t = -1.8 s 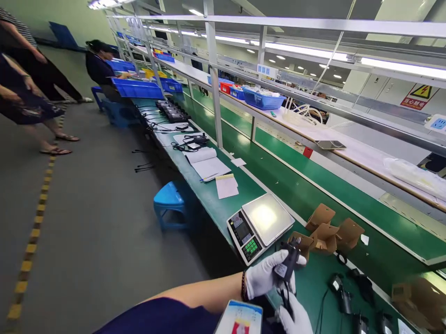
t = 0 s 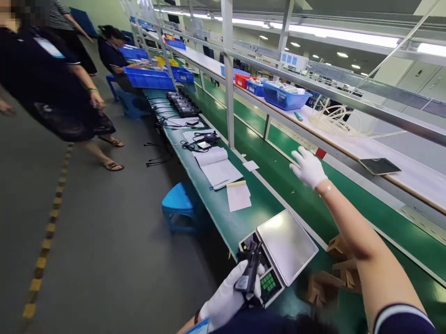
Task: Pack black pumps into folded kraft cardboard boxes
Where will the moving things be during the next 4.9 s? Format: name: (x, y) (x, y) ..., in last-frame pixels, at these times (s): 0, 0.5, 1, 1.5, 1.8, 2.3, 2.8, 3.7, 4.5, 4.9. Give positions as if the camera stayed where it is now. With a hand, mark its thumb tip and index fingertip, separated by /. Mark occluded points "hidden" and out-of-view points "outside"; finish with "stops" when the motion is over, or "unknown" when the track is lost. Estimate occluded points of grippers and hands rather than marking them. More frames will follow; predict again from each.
black pump with power cord: (249, 276) (260, 275) (269, 275) outside outside outside outside outside outside outside
green utility knife: (298, 116) (306, 177) (317, 263) outside outside outside outside outside outside outside
right hand: (293, 166)/(293, 154) (293, 116)/(297, 119) (312, 275)/(312, 273) outside outside outside outside outside outside outside

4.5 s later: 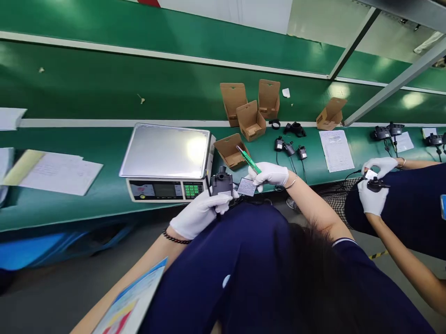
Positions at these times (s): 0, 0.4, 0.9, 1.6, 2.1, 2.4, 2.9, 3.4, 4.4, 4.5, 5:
black pump with power cord: (222, 185) (218, 192) (218, 193) (214, 196) (205, 190) (204, 192) (206, 192) (205, 197) (206, 194) (206, 194) (201, 195)
green utility knife: (249, 161) (248, 166) (243, 165) (245, 162) (254, 158) (253, 176) (250, 186) (234, 200) hidden hidden hidden
left hand: (233, 196)/(229, 200) (230, 206)/(233, 203) (226, 210)/(233, 206) (218, 207)/(230, 205) (202, 198)/(219, 195) (198, 195)/(215, 197) (206, 201)/(216, 201) (220, 209)/(220, 208) (222, 200)/(218, 205) (221, 200)/(216, 206) (219, 200)/(213, 206)
right hand: (248, 183)/(254, 174) (256, 191)/(257, 182) (253, 189)/(254, 182) (246, 186)/(253, 179) (244, 176)/(252, 173) (248, 185)/(247, 173) (250, 190)/(247, 184) (238, 207)/(227, 192) (236, 203)/(224, 193) stops

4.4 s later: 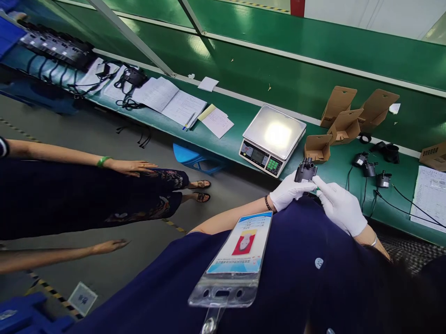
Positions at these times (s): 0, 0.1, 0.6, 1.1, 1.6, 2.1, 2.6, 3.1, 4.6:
black pump with power cord: (306, 173) (305, 173) (303, 172) (301, 171) (302, 173) (302, 174) (303, 173) (298, 168) (294, 155)
green utility knife: hidden hidden hidden hidden hidden hidden hidden (352, 149) (330, 150)
left hand: (318, 185)/(309, 187) (318, 185)/(306, 187) (317, 184)/(305, 186) (316, 182)/(304, 184) (318, 185)/(305, 187) (317, 186)/(304, 188) (317, 185)/(306, 188) (307, 180)/(305, 183) (289, 151)/(296, 150)
right hand: (321, 193)/(313, 179) (320, 193)/(311, 179) (319, 192)/(310, 179) (318, 190)/(309, 177) (318, 191)/(311, 178) (319, 192)/(311, 179) (319, 192)/(312, 178) (339, 154)/(347, 141) (326, 152)/(323, 140)

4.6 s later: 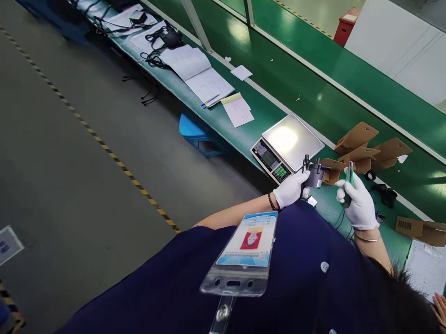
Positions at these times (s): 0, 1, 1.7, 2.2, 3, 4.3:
black pump with power cord: (315, 175) (330, 177) (333, 179) (335, 180) (333, 188) (332, 190)
green utility knife: (349, 182) (323, 210) (320, 211) (318, 211) (355, 214) hidden
left hand: (314, 170)/(317, 171) (336, 196)/(332, 184) (337, 205)/(335, 185) (336, 205)/(338, 186) (340, 211)/(340, 181) (339, 210)/(336, 180)
right hand: (346, 182)/(344, 170) (323, 202)/(317, 197) (320, 224)/(317, 197) (318, 222)/(316, 200) (353, 215)/(351, 199) (335, 217)/(331, 200)

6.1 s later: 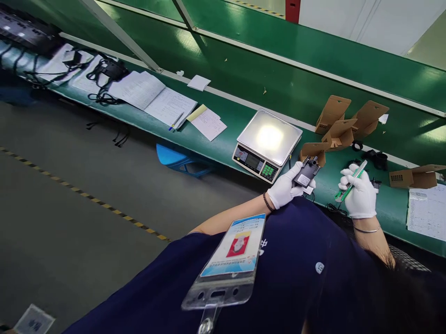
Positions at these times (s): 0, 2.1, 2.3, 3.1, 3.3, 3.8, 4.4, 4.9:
black pump with power cord: (306, 173) (279, 160) (288, 160) (394, 206) (387, 203) (364, 192) (342, 175) (333, 174)
green utility knife: (351, 182) outside outside hidden hidden hidden hidden hidden
left hand: (303, 161)/(314, 176) (268, 153)/(289, 163) (281, 152)/(295, 152) (335, 177)/(331, 179) (335, 183)/(332, 172) (370, 211)/(382, 178) (335, 157)/(349, 160) (329, 161)/(336, 168)
right hand: (347, 175)/(352, 167) outside (321, 118)/(319, 113) (413, 214)/(377, 190) (404, 212)/(370, 187) (351, 194)/(372, 181) (335, 189)/(353, 173) (340, 189)/(345, 172)

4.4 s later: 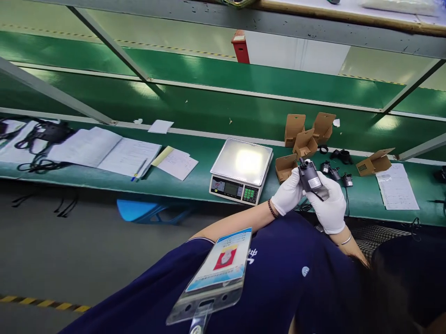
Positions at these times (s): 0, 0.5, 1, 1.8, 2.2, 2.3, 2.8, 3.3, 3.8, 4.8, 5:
black pump with power cord: (310, 178) (303, 180) (294, 164) (284, 161) (277, 162) (276, 160) (273, 171) (304, 166) (312, 157) (303, 149) (310, 147)
left hand: (299, 165)/(312, 164) (297, 169)/(304, 174) (281, 153)/(291, 153) (273, 147)/(289, 149) (265, 149)/(281, 148) (262, 147)/(278, 144) (280, 172)/(280, 151) (319, 187)/(317, 165) (331, 178)/(326, 142) (310, 145)/(312, 134) (308, 142)/(314, 132)
right hand: (307, 192)/(317, 174) (311, 191)/(313, 175) (305, 210)/(304, 198) (295, 209)/(285, 205) (286, 215)/(286, 210) (287, 213)/(290, 212) (342, 187)/(335, 180) (318, 168)/(314, 158) (316, 183)/(312, 172) (312, 205)/(314, 201) (305, 200)/(308, 186)

